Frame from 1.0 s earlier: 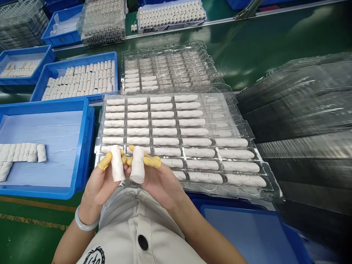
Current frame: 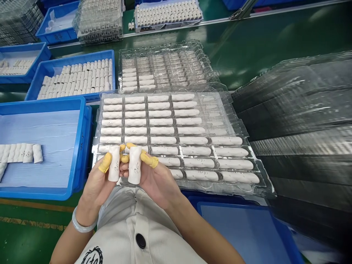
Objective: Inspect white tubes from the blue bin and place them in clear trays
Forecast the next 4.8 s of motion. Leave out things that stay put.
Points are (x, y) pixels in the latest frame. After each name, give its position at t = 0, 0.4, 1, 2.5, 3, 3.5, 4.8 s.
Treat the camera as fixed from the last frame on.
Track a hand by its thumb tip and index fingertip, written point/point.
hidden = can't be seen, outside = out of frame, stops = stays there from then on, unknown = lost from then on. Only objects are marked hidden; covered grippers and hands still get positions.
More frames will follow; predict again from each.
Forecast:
white tube: (135, 164) (136, 164) (134, 168) (136, 165) (140, 164) (142, 159) (138, 165)
left hand: (113, 151)/(124, 147) (111, 148)/(123, 147) (106, 145)/(122, 161) (110, 149)/(123, 148) (115, 150)/(125, 147) unknown
right hand: (138, 150)/(124, 146) (141, 149)/(125, 146) (134, 150)/(122, 152) (139, 151)/(127, 140) (139, 153)/(128, 156) (142, 149)/(133, 147) (141, 152)/(131, 150)

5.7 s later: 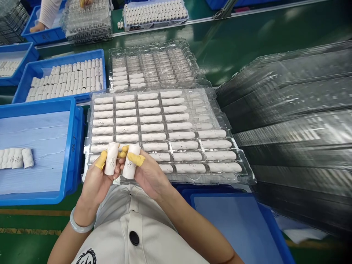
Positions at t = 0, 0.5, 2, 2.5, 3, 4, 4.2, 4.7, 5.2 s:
white tube: (111, 159) (147, 153) hidden hidden hidden (202, 114) stops
white tube: (131, 161) (160, 157) hidden hidden hidden (205, 123) stops
white tube: hidden hidden hidden hidden (59, 166) (111, 165) stops
white tube: hidden hidden hidden hidden (72, 158) (125, 162) stops
left hand: (107, 149)/(120, 153) (119, 159)/(122, 150) outside (1, 165)/outside (62, 149)/(82, 152) (114, 167)/(118, 152) stops
right hand: (126, 152)/(122, 151) (153, 144)/(147, 149) unknown

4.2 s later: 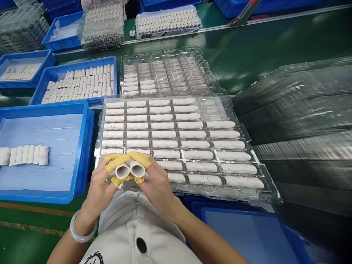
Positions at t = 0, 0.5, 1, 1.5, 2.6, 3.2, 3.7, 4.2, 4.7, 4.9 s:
white tube: (122, 171) (123, 172) (123, 170) (120, 167) (119, 164) (119, 164) (117, 163) (119, 163) stops
white tube: (137, 169) (137, 171) (138, 169) (142, 166) (138, 163) (142, 166) (139, 166) (144, 168) (142, 167) (140, 168)
left hand: (125, 174)/(129, 158) (124, 175)/(130, 159) (126, 174)/(130, 159) (114, 159)/(123, 157) (111, 158)/(124, 155) (114, 152)/(128, 153) (112, 151)/(128, 152) (114, 154)/(127, 153) stops
right hand: (134, 168)/(128, 155) (133, 169)/(129, 156) (134, 170)/(128, 155) (145, 153)/(137, 156) (138, 151)/(132, 154) (143, 149)/(130, 151) (144, 148)/(128, 147) (145, 155)/(134, 153) (146, 145)/(130, 150) (148, 147)/(129, 151)

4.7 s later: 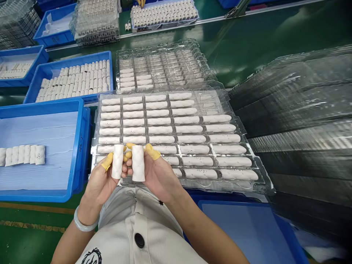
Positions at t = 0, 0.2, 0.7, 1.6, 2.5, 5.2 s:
white tube: (117, 161) (116, 161) (118, 161) (117, 162) (118, 162) (208, 101)
white tube: (138, 163) (137, 164) (143, 163) (140, 160) (141, 165) (212, 109)
left hand: (114, 153)/(127, 156) (113, 152)/(126, 154) (116, 153)/(126, 152) (114, 152)/(126, 151) (115, 152)/(128, 155) (4, 154)/(1, 159)
right hand: (142, 141)/(126, 147) (144, 143)/(125, 147) (142, 151)/(133, 151) (145, 144)/(131, 141) (137, 151)/(131, 152) (176, 145)/(172, 136)

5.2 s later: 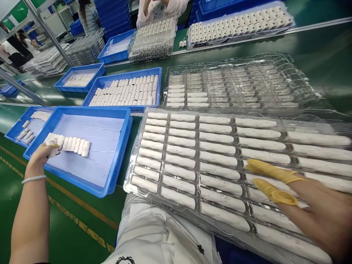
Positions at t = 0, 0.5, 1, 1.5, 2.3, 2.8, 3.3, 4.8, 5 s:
white tube: (50, 145) (137, 188) (150, 186) (156, 187) (156, 187) (150, 179) (152, 180) (158, 184) (159, 185)
white tube: (56, 147) (150, 186) (176, 194) (179, 194) (180, 197) (177, 186) (178, 185) (190, 197) (191, 195)
left hand: (66, 141)/(63, 144) (147, 175)/(148, 180) (160, 189)/(166, 175) (159, 186)/(165, 181) (156, 178)/(158, 174) (142, 171)/(157, 170) (145, 171)/(155, 169) (154, 170)/(166, 166) (155, 168)/(167, 165)
right hand: (251, 189)/(240, 173) (155, 186)/(148, 169) (174, 198)/(173, 180) (174, 196)/(177, 179) (183, 188)/(174, 182) (178, 174)/(174, 174) (179, 176)/(176, 174) (192, 180)/(174, 172) (195, 178)/(174, 171)

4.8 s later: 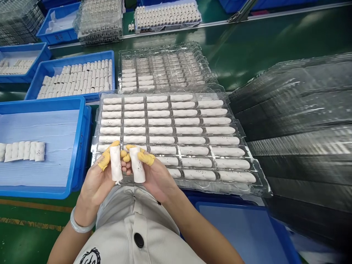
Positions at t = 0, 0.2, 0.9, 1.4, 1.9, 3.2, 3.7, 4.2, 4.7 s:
left hand: (112, 152)/(121, 146) (112, 150)/(121, 144) (110, 150)/(120, 143) (108, 151)/(118, 145) (107, 151)/(118, 146) (110, 147)/(123, 157) (110, 147)/(122, 146) (111, 149)/(123, 150) (109, 148)/(123, 147)
right hand: (136, 151)/(126, 149) (137, 149)/(126, 148) (137, 146)/(124, 150) (139, 150)/(127, 147) (138, 151)/(127, 154) (136, 149)/(125, 150) (138, 144)/(123, 145) (136, 152)/(125, 154) (139, 143)/(124, 148)

